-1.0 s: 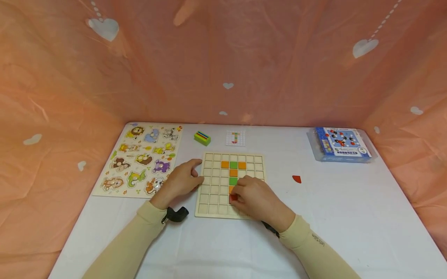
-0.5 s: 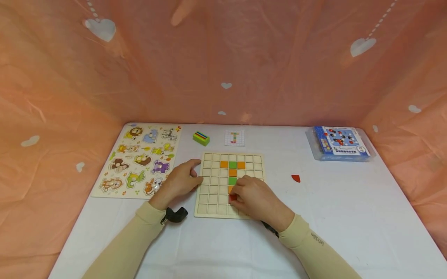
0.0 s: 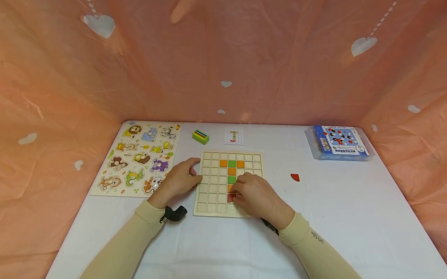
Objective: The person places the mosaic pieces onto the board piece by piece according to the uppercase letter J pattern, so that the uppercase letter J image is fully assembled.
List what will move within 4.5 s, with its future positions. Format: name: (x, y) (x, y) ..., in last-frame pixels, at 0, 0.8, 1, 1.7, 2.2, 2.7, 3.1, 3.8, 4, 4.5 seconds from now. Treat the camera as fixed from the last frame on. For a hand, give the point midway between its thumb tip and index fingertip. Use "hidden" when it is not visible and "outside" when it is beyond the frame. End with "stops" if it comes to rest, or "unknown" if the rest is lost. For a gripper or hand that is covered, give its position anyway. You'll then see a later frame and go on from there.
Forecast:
red quarter-circle mosaic piece: (295, 177) (295, 177) (295, 177) (295, 177) (295, 176) (267, 175) (242, 179) (222, 196) stops
right hand: (231, 197) (247, 186) (264, 181) (293, 179) (293, 179) (265, 178) (240, 183) (221, 198) stops

